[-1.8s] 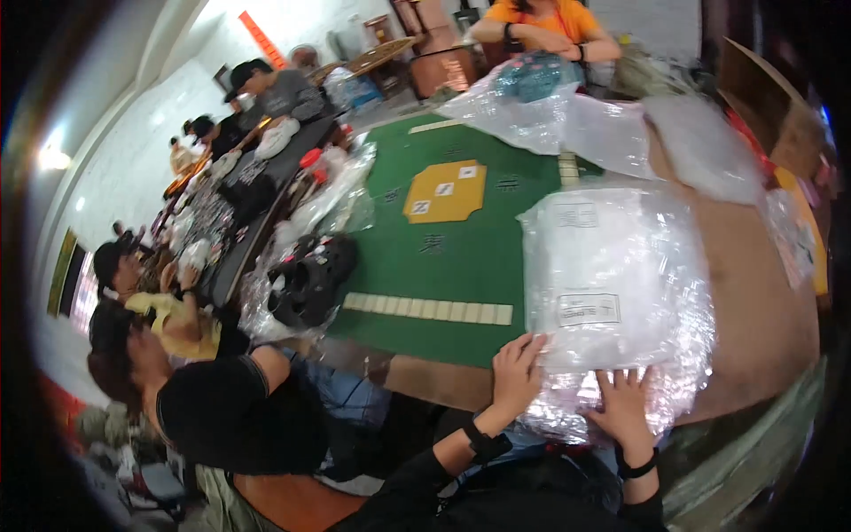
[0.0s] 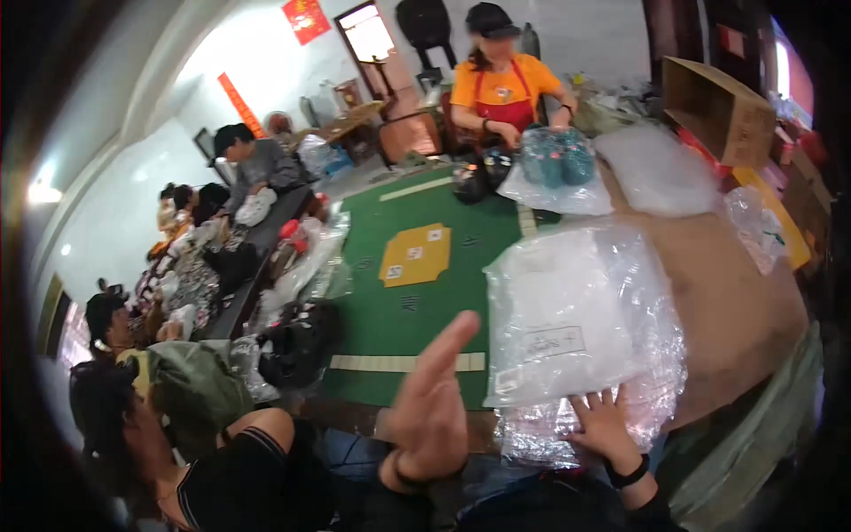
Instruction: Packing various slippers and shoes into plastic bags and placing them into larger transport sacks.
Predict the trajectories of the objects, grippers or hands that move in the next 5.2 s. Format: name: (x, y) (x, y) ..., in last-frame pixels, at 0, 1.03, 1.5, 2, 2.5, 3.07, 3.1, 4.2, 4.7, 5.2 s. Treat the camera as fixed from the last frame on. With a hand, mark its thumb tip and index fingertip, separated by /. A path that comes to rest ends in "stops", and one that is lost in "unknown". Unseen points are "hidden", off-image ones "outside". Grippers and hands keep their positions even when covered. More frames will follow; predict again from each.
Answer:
pair of yellow slippers: hidden (364, 315) (364, 315) (364, 315) (357, 314) (391, 310) (392, 308) (572, 352) (616, 341) (699, 302)
frosted printed slipper bag: (558, 317) (558, 317) (558, 317) (558, 317) (558, 317) (558, 317) (558, 317) (558, 317) (558, 317) (515, 336)
clear plastic bag: hidden (376, 315) (376, 315) (376, 315) (372, 312) (403, 311) (404, 309) (575, 357) (619, 355) (704, 320)
right hand: (562, 436)/(572, 391) (554, 432)/(564, 388) (555, 435)/(561, 392) (571, 430)/(580, 392) (587, 431)/(595, 395) (595, 420)/(597, 399) (594, 420)/(597, 399) (686, 364)/(640, 351) (661, 370)/(660, 346) (736, 359)/(719, 337)

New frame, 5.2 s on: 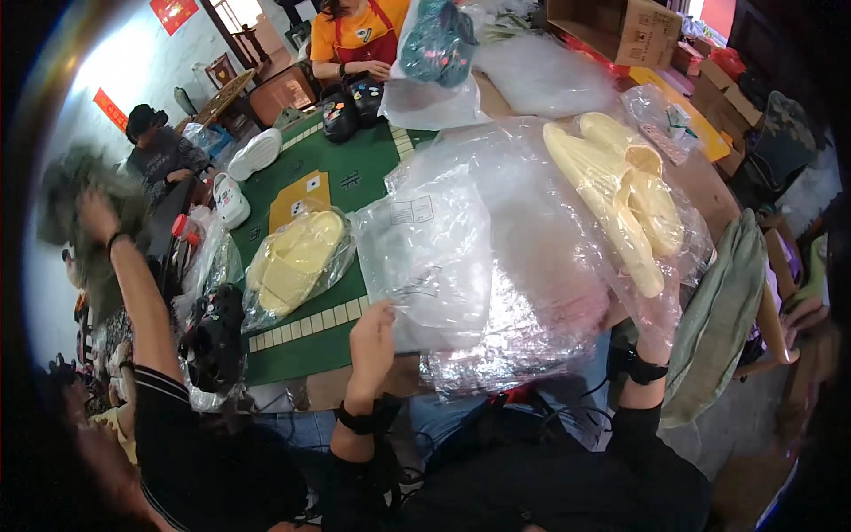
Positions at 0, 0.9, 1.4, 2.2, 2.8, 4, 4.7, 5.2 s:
pair of yellow slippers: (618, 193) (617, 196) (599, 196) (475, 239) (454, 248) (485, 274) (472, 303) (477, 302)
frosted printed slipper bag: (425, 263) (293, 187) (309, 217) (345, 227) stops
clear plastic bag: (628, 213) (629, 219) (613, 218) (484, 261) (457, 273) (489, 293) (467, 331) (454, 321)
left hand: (388, 316)/(392, 304) (299, 238)/(296, 220) (335, 261)/(329, 239) (386, 269)/(418, 253) (417, 287)/(412, 256) (495, 335)/(477, 300) (368, 268)/(392, 250) (405, 263)/(427, 240)
right hand: (674, 253)/(650, 231) (672, 259)/(649, 241) (650, 252)/(638, 229) (498, 289)/(518, 249) (553, 298)/(537, 346) (491, 297)/(490, 288) (507, 345)/(490, 306) (503, 342)/(486, 308)

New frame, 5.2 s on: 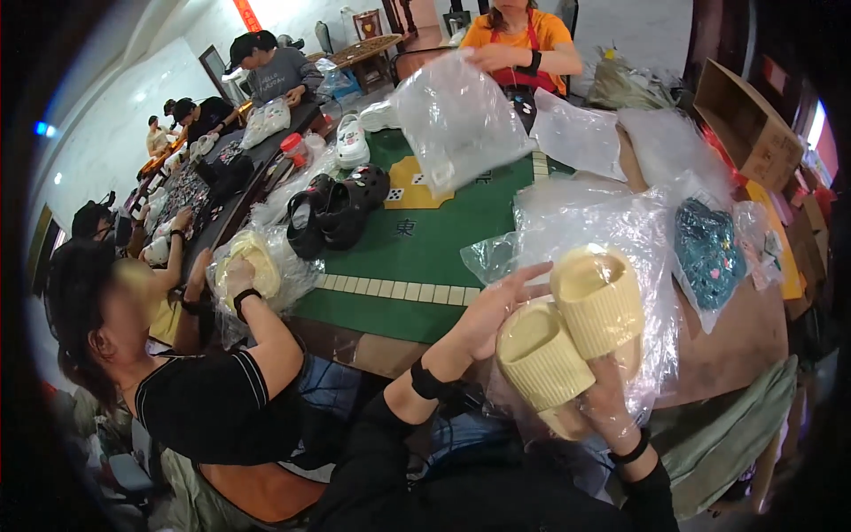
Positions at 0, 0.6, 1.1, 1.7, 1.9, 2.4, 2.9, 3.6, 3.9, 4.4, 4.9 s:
pair of yellow slippers: (572, 332) (657, 355) (692, 362) (699, 367) (684, 362) (555, 419) (598, 356) (607, 293) (598, 299) (604, 296) (632, 263)
clear plastic bag: (558, 339) (442, 242) (494, 257) (551, 286) (547, 286) (572, 282) (578, 293) (587, 292) (585, 298) (597, 300) (626, 268)
left hand: (523, 272)/(545, 261) (385, 237)/(395, 234) (463, 222)/(406, 178) (535, 362)/(554, 316) (530, 352)/(549, 316) (528, 309)/(539, 291) (548, 322)/(568, 301) (561, 369)/(595, 342) (537, 342)/(547, 319) (611, 358)/(632, 327) (564, 397)/(580, 374)
right hand: (567, 378)/(569, 342) (636, 386)/(655, 359) (677, 379)/(697, 360) (686, 381)/(702, 365) (668, 382)/(687, 362) (566, 429)/(551, 407) (578, 380)/(582, 370) (565, 330)/(570, 296) (578, 394)/(566, 373) (639, 342)/(608, 341) (701, 294)/(694, 281)

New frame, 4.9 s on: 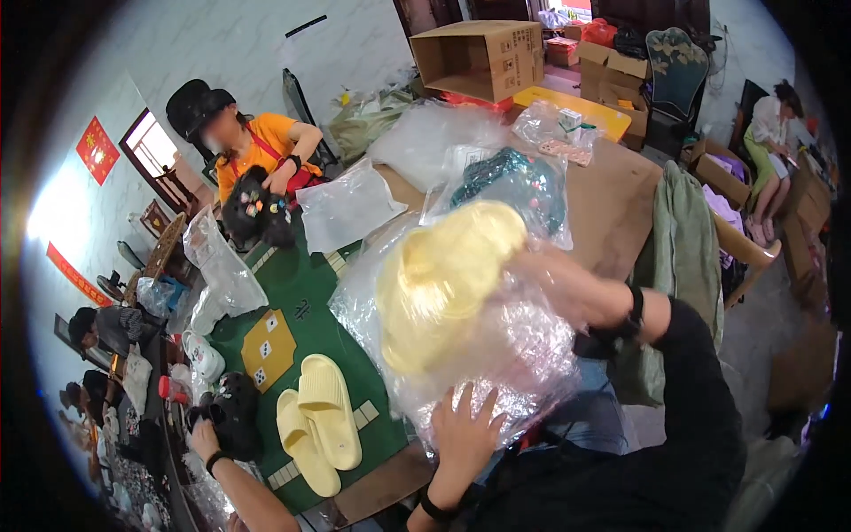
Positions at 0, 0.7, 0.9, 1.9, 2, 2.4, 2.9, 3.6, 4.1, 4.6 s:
pair of yellow slippers: (445, 282) (398, 161) stops
clear plastic bag: (445, 290) (399, 165) stops
bagged teal clogs: (512, 190) (512, 190) (512, 198) (706, 213) (708, 209) (608, 114) (689, 168) (701, 246) (684, 243) (665, 241)
green woven sack: (678, 259) (678, 259) (678, 259) (678, 259) (678, 259) (665, 349) (650, 344) (657, 310) (636, 349) (636, 349)
left hand: (500, 416)/(492, 392) (493, 417)/(485, 394) (477, 417)/(468, 397) (623, 402)/(637, 365) (631, 395)/(646, 357) (653, 372)/(673, 332) (642, 380)/(660, 349) (652, 374)/(657, 361) (171, 319)/(131, 351) (255, 371)/(242, 337)
right hand: (508, 259)/(495, 255) (452, 231)/(450, 209) (454, 222)/(456, 216) (742, 189)/(732, 173) (747, 190)/(735, 174) (692, 71)/(652, 53) (744, 146)/(730, 126) (735, 236)/(734, 218) unknown

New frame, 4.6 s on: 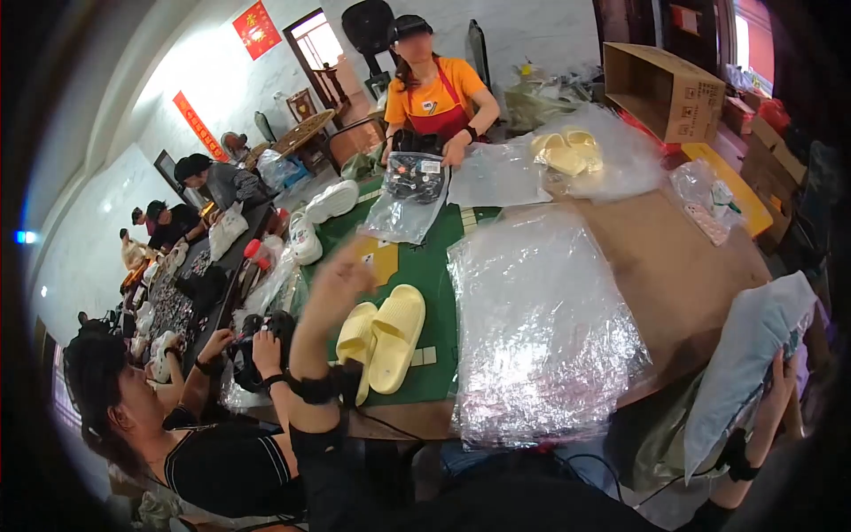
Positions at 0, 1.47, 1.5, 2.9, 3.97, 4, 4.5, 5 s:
pair of yellow slippers: (382, 340) (382, 340) (382, 340) hidden (385, 338) (386, 338) (382, 305) (526, 323)
bagged teal clogs: (747, 362) (798, 394) (796, 399) (695, 401) stops
green woven sack: (665, 439) (665, 439) (665, 439) (735, 382) (729, 371) stops
left hand: (371, 269)/(373, 238) (627, 482)/(682, 464) (624, 483)/(679, 467) (648, 428)/(649, 428) (409, 345)/(400, 331) (409, 343)/(400, 329) (404, 319)/(388, 306) (540, 333)/(514, 298)

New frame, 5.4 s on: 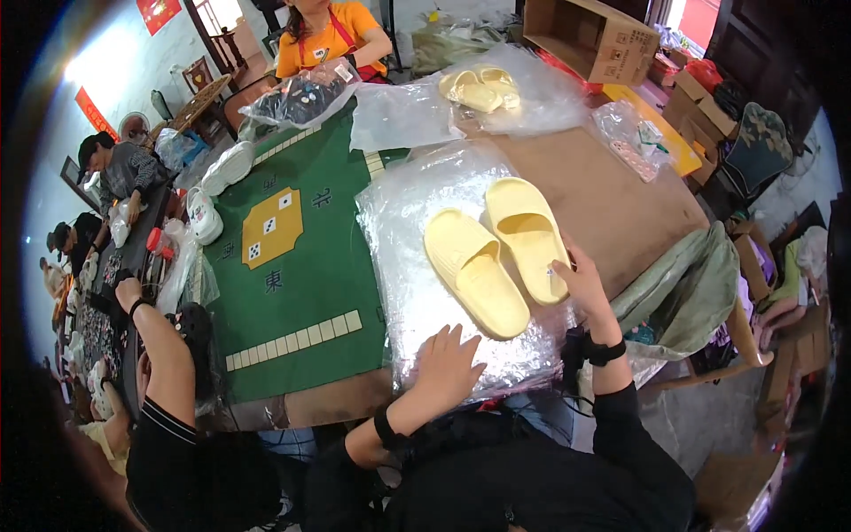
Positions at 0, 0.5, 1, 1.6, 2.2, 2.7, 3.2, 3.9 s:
pair of yellow slippers: (497, 255) (484, 252) (489, 253) (476, 263) stops
green woven sack: (681, 299) (681, 299) (681, 299) (681, 299) (681, 299) (661, 326) (645, 316) (667, 313)
left hand: (481, 368)/(480, 336) (474, 372)/(475, 342) (473, 369)/(469, 337) (471, 366)/(461, 334) (473, 370)/(457, 337) (443, 357)/(439, 357) (581, 348)/(580, 316) (595, 332)/(588, 343)
right hand: (554, 264)/(560, 232) (490, 283)/(481, 270) (472, 272)/(482, 257) (463, 291)/(461, 271) (463, 312)/(458, 275) (715, 276)/(726, 283) (692, 255)/(689, 258) (713, 235)/(703, 245)

